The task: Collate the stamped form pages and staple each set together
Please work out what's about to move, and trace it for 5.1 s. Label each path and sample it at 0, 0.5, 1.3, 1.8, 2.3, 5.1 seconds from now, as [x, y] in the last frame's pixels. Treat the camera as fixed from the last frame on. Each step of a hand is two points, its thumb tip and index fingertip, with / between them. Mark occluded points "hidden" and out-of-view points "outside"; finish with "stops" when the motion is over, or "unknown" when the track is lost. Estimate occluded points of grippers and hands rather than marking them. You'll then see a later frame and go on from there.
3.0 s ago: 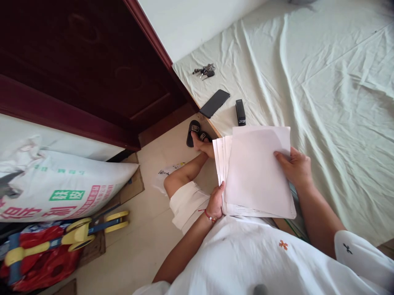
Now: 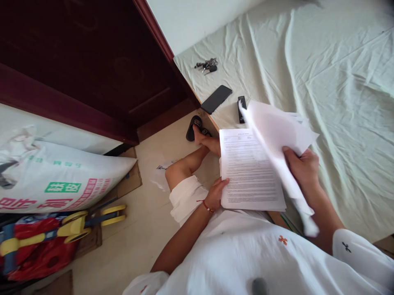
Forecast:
stack of white paper forms: [262, 166] [256, 166] [256, 166] [257, 165] [261, 161] [271, 168]
right hand: [284, 149]/[286, 157] [277, 154]/[281, 161] [277, 153]/[280, 158] [279, 151]/[279, 154] [285, 148]/[285, 149] unknown

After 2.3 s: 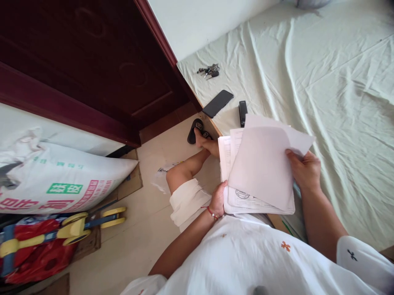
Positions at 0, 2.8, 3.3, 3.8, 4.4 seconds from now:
stack of white paper forms: [262, 166] [272, 172] [270, 172] [258, 176] [259, 176]

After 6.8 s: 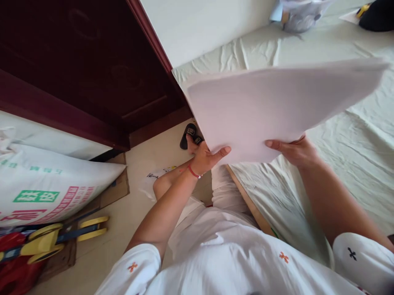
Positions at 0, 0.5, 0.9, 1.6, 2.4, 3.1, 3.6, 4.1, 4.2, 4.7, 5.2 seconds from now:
stack of white paper forms: [262, 113] [254, 149] [247, 161] [247, 175] [244, 174] [247, 177] [252, 181] [249, 183] [249, 183] [248, 176] [255, 171]
right hand: [266, 145]/[266, 134] [267, 146]/[262, 137] [264, 168]/[260, 169] [263, 168]/[259, 167] [258, 164]/[255, 166] [252, 133]/[247, 121] [227, 139]/[231, 146] [229, 141]/[232, 148] [230, 140]/[234, 148] [268, 137]/[263, 138] [266, 155]/[265, 159]

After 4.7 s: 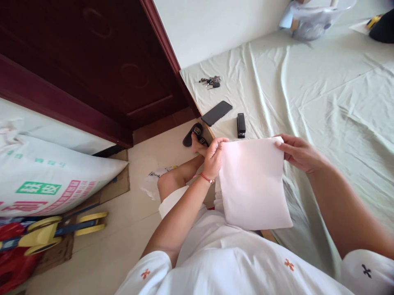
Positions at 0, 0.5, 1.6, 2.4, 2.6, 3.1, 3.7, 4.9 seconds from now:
stack of white paper forms: [253, 182] [260, 176] [268, 169] [270, 171] [270, 172] [272, 174] [272, 173] [248, 178]
black stapler: [241, 125] [241, 125] [241, 125] [242, 131] [242, 132] [241, 136] hidden [238, 127]
left hand: [223, 141]/[228, 142] [238, 142]/[237, 142] [239, 136]/[237, 139] [243, 126]/[246, 125] [239, 122]/[244, 122] [253, 119]/[254, 117] [254, 126]/[258, 122] [233, 193]/[236, 197]
right hand: [276, 144]/[269, 144] [272, 162]/[271, 165] [279, 147]/[280, 152] [281, 148]/[282, 153] [281, 148]/[283, 155] [283, 150]/[282, 155] [282, 150]/[283, 157] [264, 159]/[262, 158]

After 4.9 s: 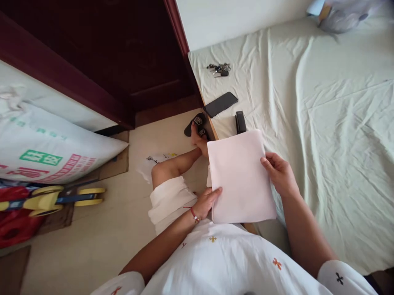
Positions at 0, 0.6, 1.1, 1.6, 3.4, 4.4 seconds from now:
stack of white paper forms: [241, 177] [244, 178] [238, 178] [254, 174] [256, 175] [246, 180]
left hand: [224, 189]/[227, 193] [217, 183]/[221, 184] [222, 190]/[225, 185] [224, 191]/[226, 185] [222, 189]/[225, 186] [225, 192]/[226, 188]
right hand: [261, 160]/[259, 159] [270, 165]/[272, 173] unknown

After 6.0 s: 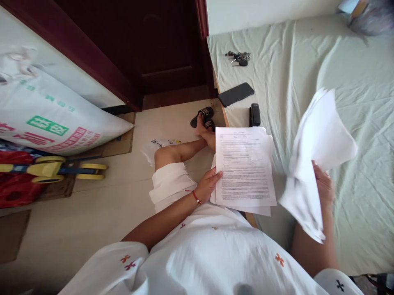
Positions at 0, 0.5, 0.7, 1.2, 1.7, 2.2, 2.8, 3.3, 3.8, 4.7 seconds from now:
stack of white paper forms: [246, 170] [248, 172] [248, 172] [272, 167] [268, 170] [264, 171] [259, 172] [256, 172] [263, 170] [269, 169]
left hand: [225, 171]/[229, 167] [224, 171]/[222, 169] [225, 174]/[225, 173] [224, 169]/[224, 173] [228, 178]/[229, 176] [224, 172]/[225, 175] [220, 168]/[221, 172] [221, 170]/[222, 173] [221, 170]/[219, 177] [224, 173]/[226, 180]

